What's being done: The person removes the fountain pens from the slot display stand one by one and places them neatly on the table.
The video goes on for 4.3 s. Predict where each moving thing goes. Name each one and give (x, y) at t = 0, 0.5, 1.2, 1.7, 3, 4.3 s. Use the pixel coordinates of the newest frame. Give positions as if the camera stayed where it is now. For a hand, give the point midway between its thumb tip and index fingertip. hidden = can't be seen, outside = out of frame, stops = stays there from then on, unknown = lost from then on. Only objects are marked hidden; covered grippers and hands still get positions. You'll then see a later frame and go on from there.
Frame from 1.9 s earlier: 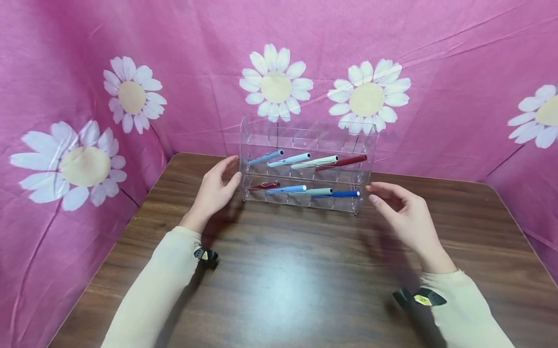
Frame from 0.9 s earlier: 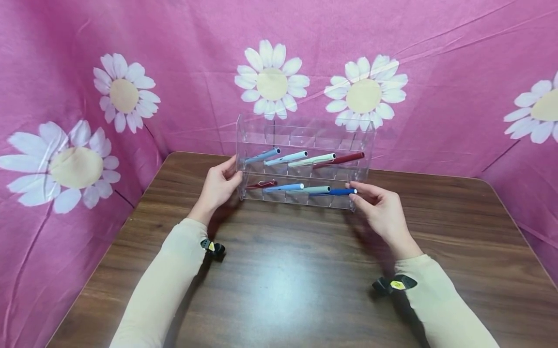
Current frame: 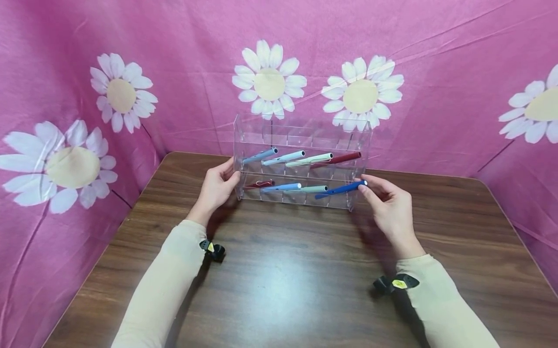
dark blue fountain pen: (341, 189) (351, 183) (366, 187) (369, 201) (364, 232) (363, 233)
right hand: (367, 181) (380, 171) (392, 164) (388, 174) (372, 204) (374, 201)

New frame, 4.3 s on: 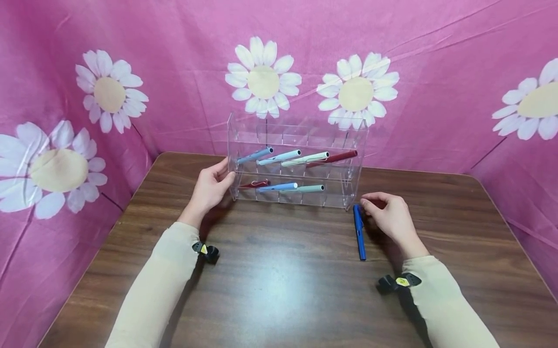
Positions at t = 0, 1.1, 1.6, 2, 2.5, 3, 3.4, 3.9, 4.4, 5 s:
dark red fountain pen: (332, 159) (332, 159) (332, 159) (332, 159) (332, 159) (332, 159) (334, 159) (341, 156) (353, 153) (362, 152)
right hand: (371, 200) (375, 175) (372, 162) (364, 155) (358, 151) (359, 150) (364, 148) (372, 144) (387, 140) (400, 137)

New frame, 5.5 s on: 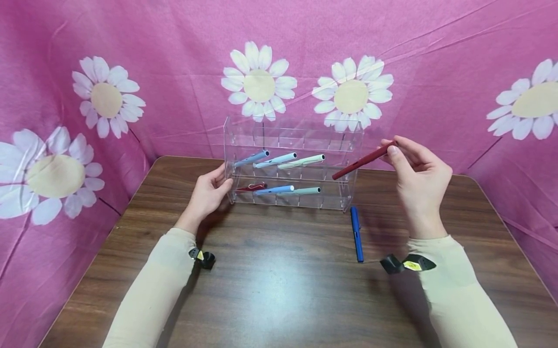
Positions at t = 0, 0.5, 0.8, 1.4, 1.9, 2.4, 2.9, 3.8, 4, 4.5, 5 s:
dark red fountain pen: (364, 160) (367, 172) (370, 178) (373, 190) (373, 205) (372, 218) (367, 227) (366, 232) stops
right hand: (400, 141) (398, 147) (399, 151) (397, 164) (393, 177) (385, 190) (379, 198) (372, 205) stops

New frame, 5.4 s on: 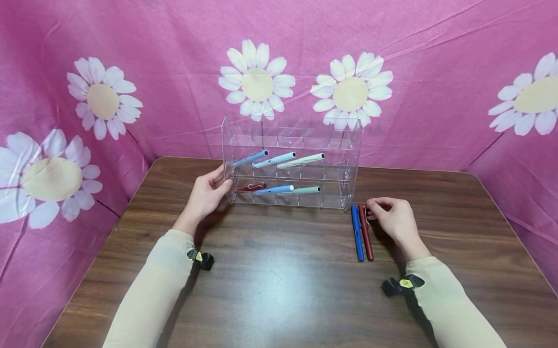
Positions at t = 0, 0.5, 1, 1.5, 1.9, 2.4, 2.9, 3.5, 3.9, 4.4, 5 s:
sage green fountain pen: (299, 190) (299, 190) (299, 190) (299, 190) (299, 190) (299, 190) (299, 190) (299, 191) (302, 190) (307, 188) (315, 184)
right hand: (376, 202) (376, 194) (367, 189) (356, 187) (346, 188) (335, 188) (325, 188) (322, 189) (325, 187) (334, 183) (347, 178)

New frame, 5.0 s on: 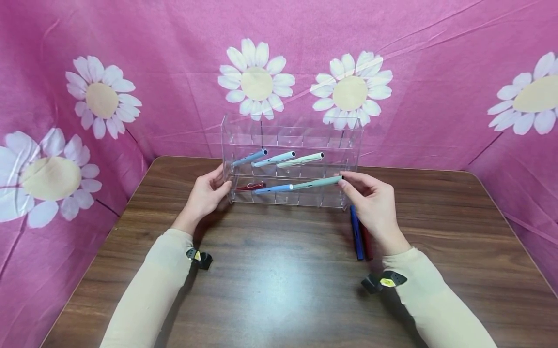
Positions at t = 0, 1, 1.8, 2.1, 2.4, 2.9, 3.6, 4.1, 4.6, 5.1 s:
sage green fountain pen: (315, 184) (331, 191) (355, 203) (362, 206) (369, 212) (376, 219) (376, 226) (373, 230) stops
right hand: (347, 178) (363, 175) (379, 175) (384, 176) (387, 178) (387, 186) (385, 195) (382, 202) (380, 206) (383, 200)

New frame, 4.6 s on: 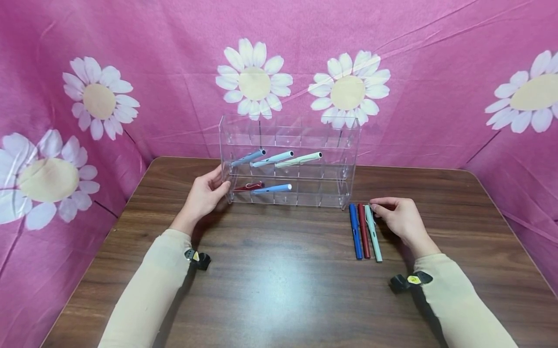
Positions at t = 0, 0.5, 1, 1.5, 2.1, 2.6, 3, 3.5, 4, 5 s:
right hand: (379, 205) (381, 199) (378, 185) (369, 177) (356, 168) (345, 161) (338, 157) (329, 156) (323, 155) (329, 150)

